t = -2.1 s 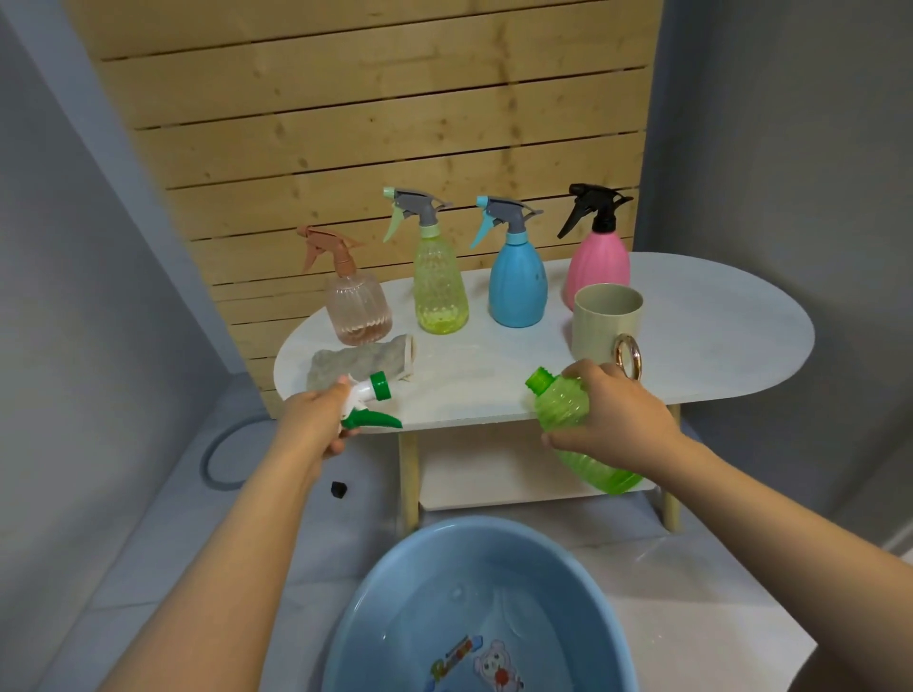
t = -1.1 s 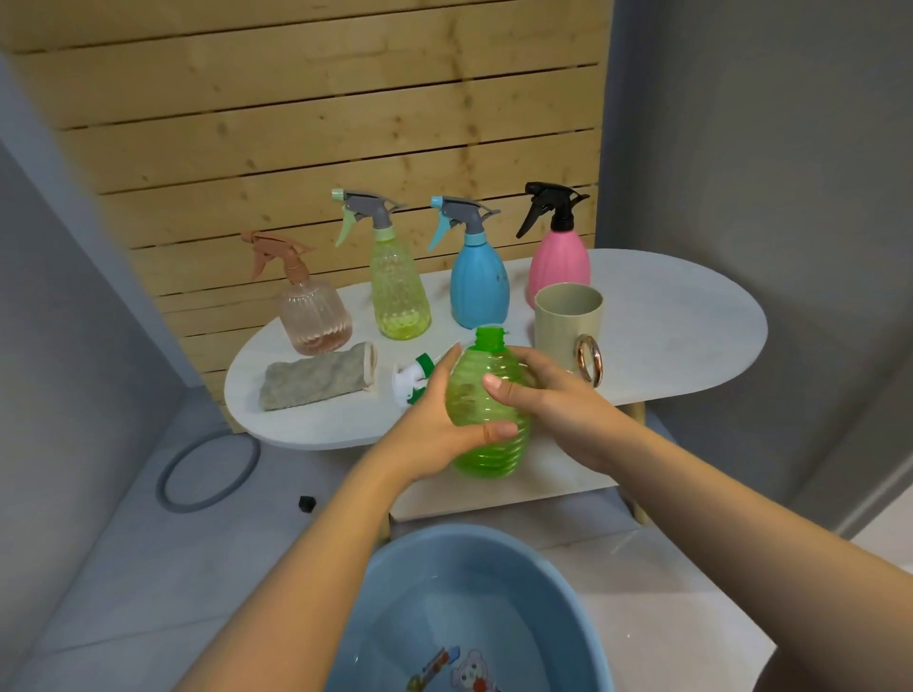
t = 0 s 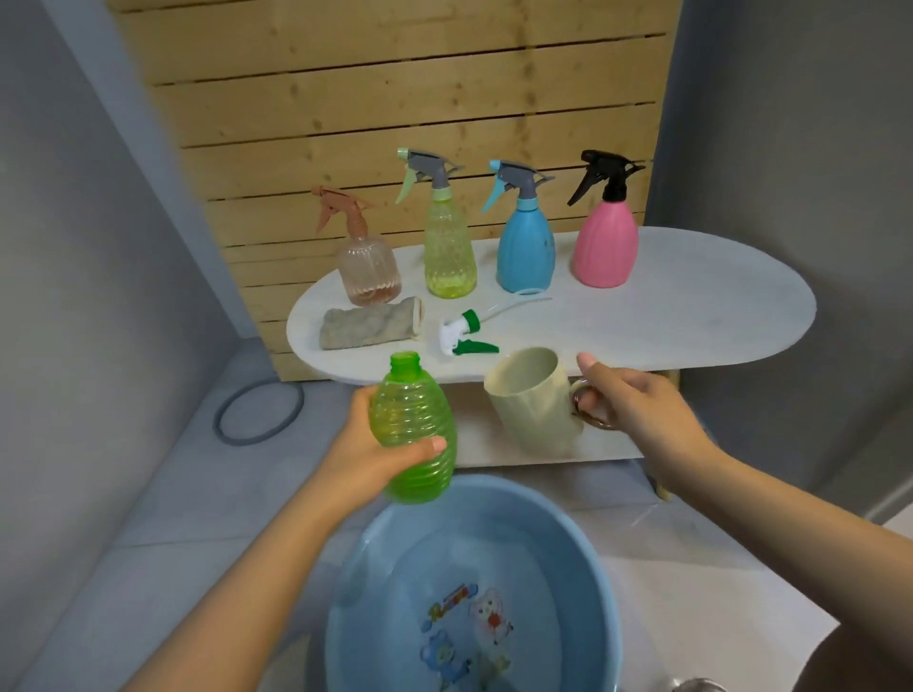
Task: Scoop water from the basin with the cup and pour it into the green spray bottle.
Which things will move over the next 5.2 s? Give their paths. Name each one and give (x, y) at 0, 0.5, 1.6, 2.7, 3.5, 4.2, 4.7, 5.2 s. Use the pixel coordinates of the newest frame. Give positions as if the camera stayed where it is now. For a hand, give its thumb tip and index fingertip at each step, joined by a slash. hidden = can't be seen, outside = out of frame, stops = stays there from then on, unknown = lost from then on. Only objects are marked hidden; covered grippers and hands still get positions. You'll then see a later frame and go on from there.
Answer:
green ribbed bottle: (412, 432) (407, 536) (406, 599) (451, 573) (453, 567) (456, 573) (455, 571) (456, 580)
beige cup with ring handle: (534, 401) (487, 528) (473, 600) (467, 498) (462, 488) (453, 484) (449, 486) (474, 515)
left hand: (438, 446)/(400, 392) (435, 536)/(392, 515) (437, 596)/(382, 580) (478, 592)/(442, 544) (482, 584)/(443, 541) (484, 588)/(444, 545) (485, 583)/(445, 545) (484, 596)/(441, 556)
right hand: (578, 356)/(581, 407) (526, 537)/(533, 551) (475, 587)/(508, 587) (476, 496)/(511, 496) (472, 498)/(507, 497) (470, 503)/(504, 493) (471, 507)/(502, 493) (477, 524)/(510, 513)

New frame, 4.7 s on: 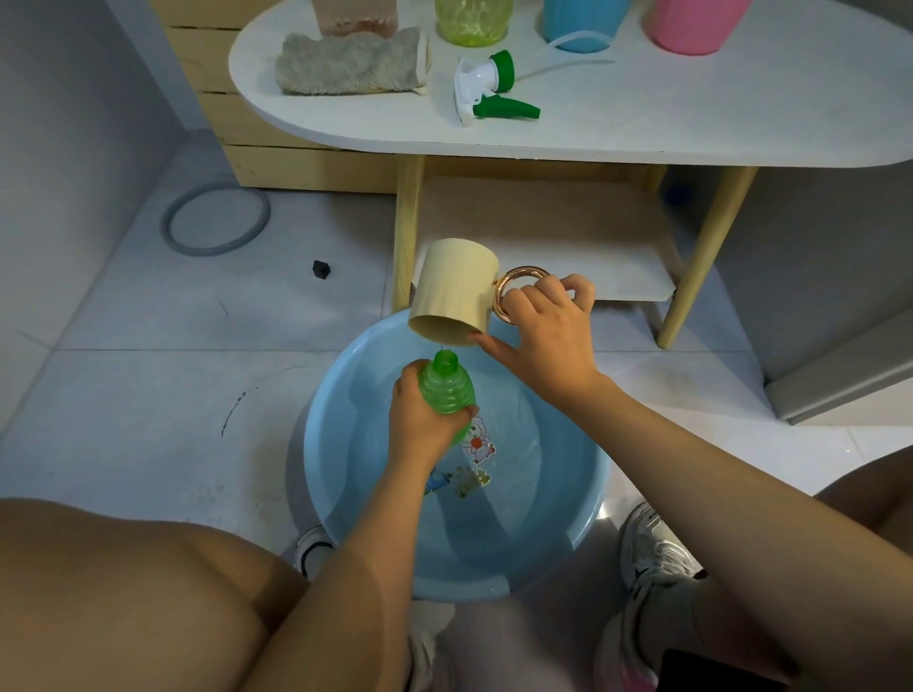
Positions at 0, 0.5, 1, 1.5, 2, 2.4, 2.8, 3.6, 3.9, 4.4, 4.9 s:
green ribbed bottle: (447, 391) (445, 400) (413, 402) (393, 405) (411, 406) (437, 399) stops
beige cup with ring handle: (454, 291) (475, 335) (494, 392) (452, 442) (469, 359) (456, 323) (454, 320) (454, 305) (453, 299) (444, 302) (459, 317)
left hand: (479, 404)/(437, 365) (475, 416)/(431, 377) (453, 408)/(400, 380) (427, 411)/(378, 384) (445, 416)/(401, 387) (473, 410)/(424, 376) (475, 412)/(427, 377) (475, 413)/(427, 377) (472, 414)/(426, 379) (474, 412)/(428, 377) (470, 411)/(421, 371)
right hand: (477, 320)/(515, 309) (477, 345)/(515, 337) (500, 409)/(508, 411) (462, 425)/(495, 433) (490, 354)/(525, 371) (476, 321)/(521, 345) (470, 328)/(508, 340) (470, 321)/(508, 323) (469, 318)/(510, 318) (464, 327)/(506, 321) (468, 332)/(509, 335)

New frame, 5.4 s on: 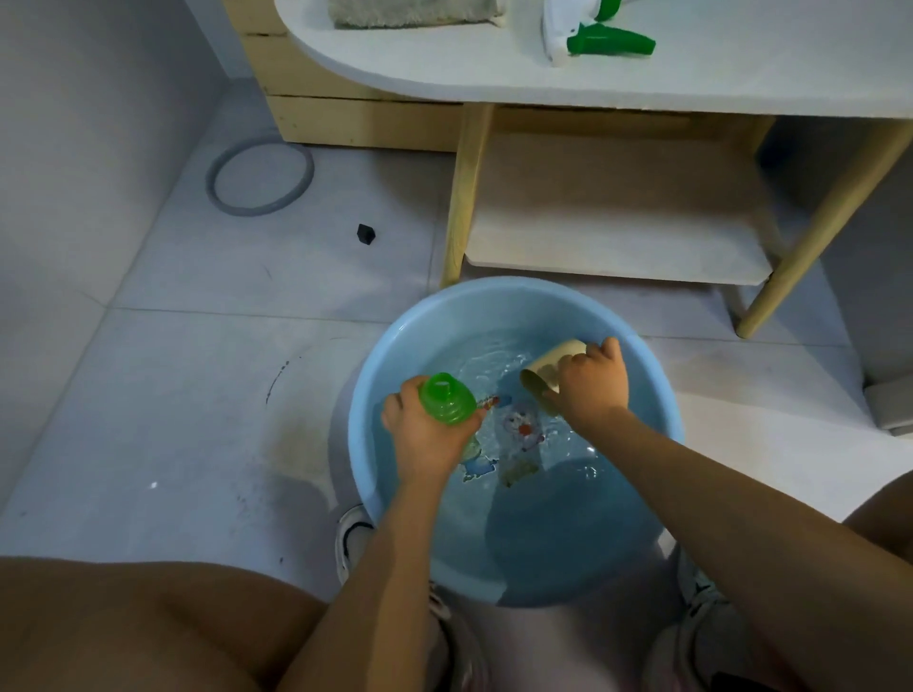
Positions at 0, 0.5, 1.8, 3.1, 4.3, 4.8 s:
green ribbed bottle: (449, 402) (435, 400) (497, 393) (495, 394) stops
beige cup with ring handle: (552, 375) (503, 400) (525, 320) (523, 301) (502, 304) (547, 314)
left hand: (485, 414)/(430, 380) (471, 413)/(417, 380) (533, 406)/(483, 371) (531, 407)/(483, 371) stops
right hand: (543, 370)/(570, 388) (510, 389)/(545, 411) (543, 327)/(586, 342) (538, 319)/(587, 321) (523, 336)/(576, 320) (547, 335)/(593, 335)

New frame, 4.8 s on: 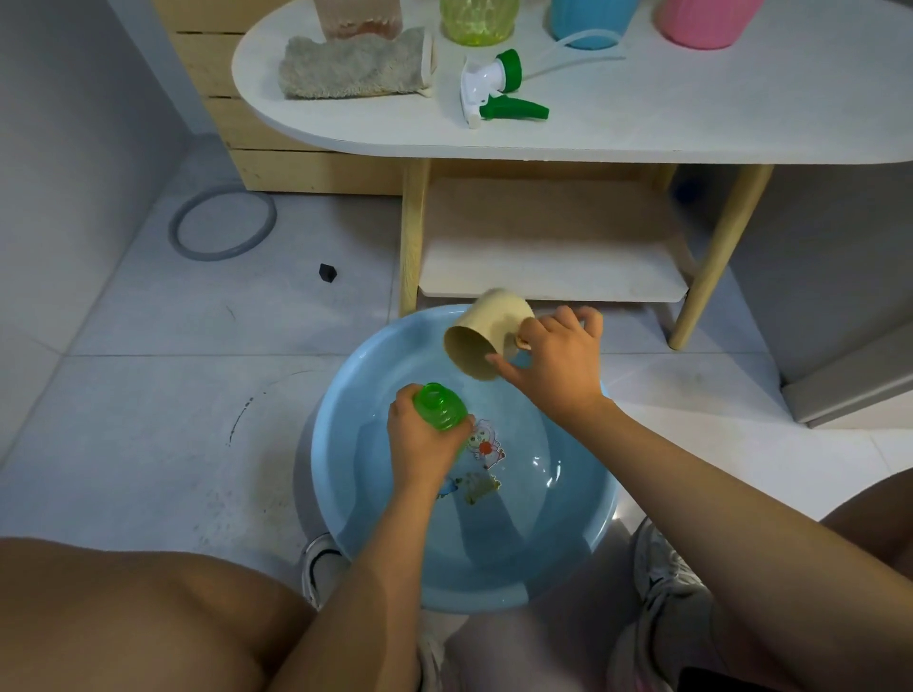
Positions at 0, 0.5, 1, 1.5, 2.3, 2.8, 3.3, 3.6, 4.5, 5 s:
green ribbed bottle: (442, 411) (415, 418) (417, 420) (440, 418) stops
beige cup with ring handle: (488, 334) (512, 406) (489, 406) (474, 342) (460, 342) (460, 335) (460, 331) (461, 329) (445, 332) (461, 329)
left hand: (476, 417)/(432, 391) (450, 425)/(404, 395) (447, 429)/(409, 401) (470, 426)/(433, 397) stops
right hand: (490, 353)/(530, 350) (514, 420)/(529, 425) (503, 388)/(536, 406) (490, 336)/(537, 355) (472, 348)/(514, 352) (471, 343)/(514, 345) (472, 344)/(515, 344) (474, 342)/(517, 342) (465, 353)/(503, 343) (484, 347)/(510, 341)

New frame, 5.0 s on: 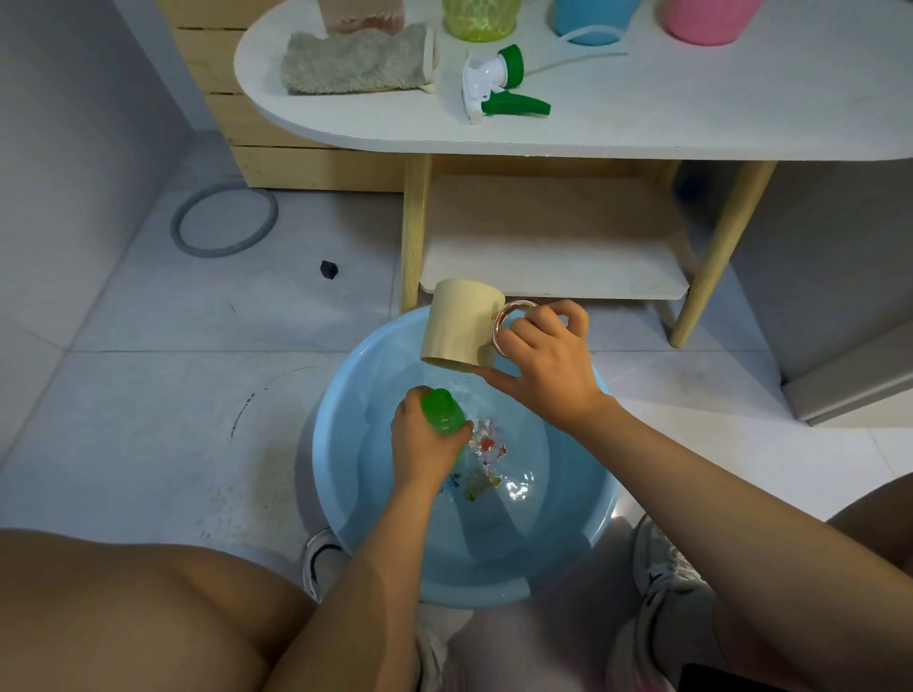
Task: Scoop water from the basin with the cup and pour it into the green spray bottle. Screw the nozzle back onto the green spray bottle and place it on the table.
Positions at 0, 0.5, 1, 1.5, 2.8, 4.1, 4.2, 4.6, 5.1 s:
green ribbed bottle: (444, 414) (447, 417) (444, 382) (460, 212) (669, 24) stops
white and green spray nozzle: (491, 81) (491, 81) (491, 81) (491, 81) (491, 81) (455, 28) outside outside outside
beige cup with ring handle: (462, 325) (481, 340) (529, 322) (698, 25) outside outside stops
left hand: (474, 421)/(434, 392) (475, 425)/(442, 398) (477, 374)/(438, 342) (512, 202)/(457, 128) outside outside outside outside outside
right hand: (484, 343)/(510, 337) (489, 360)/(524, 352) (536, 283)/(584, 323) (715, 61)/(716, 117) (881, 1)/outside (686, 1)/outside outside outside outside

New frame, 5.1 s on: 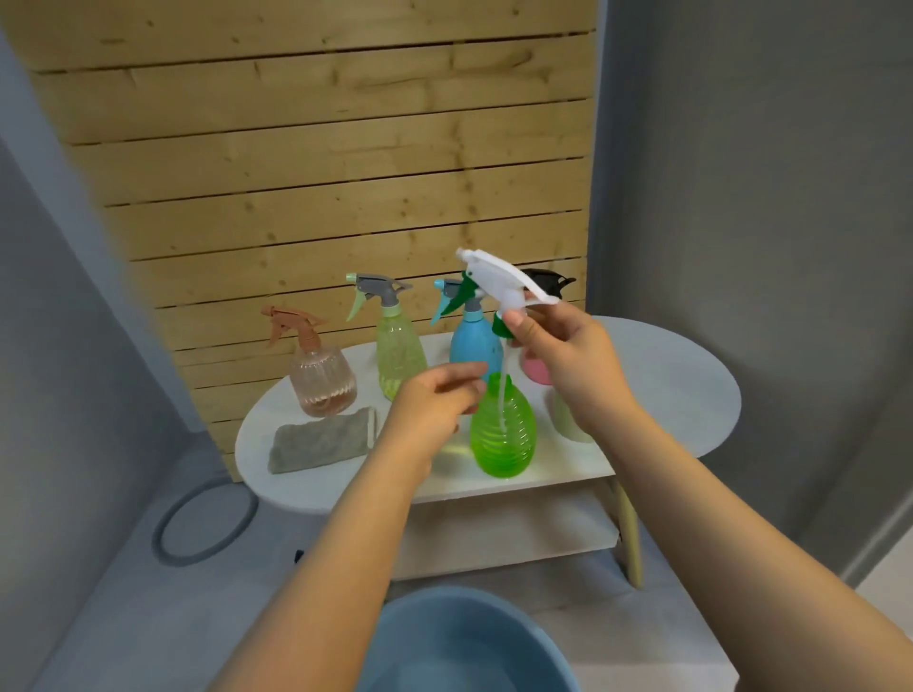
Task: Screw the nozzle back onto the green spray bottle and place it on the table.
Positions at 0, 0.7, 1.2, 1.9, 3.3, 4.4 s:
white and green spray nozzle: (499, 288) (517, 236) (489, 347) (500, 350) stops
left hand: (482, 379)/(488, 366) (492, 369)/(499, 365) (502, 391)/(486, 373) (498, 396)/(488, 371) (469, 347)/(481, 352) (487, 348)/(486, 358)
right hand: (506, 312)/(506, 312) (513, 254)/(513, 258) (496, 363)/(494, 356) (478, 381)/(507, 371) (494, 381)/(496, 355) (487, 377)/(492, 362)

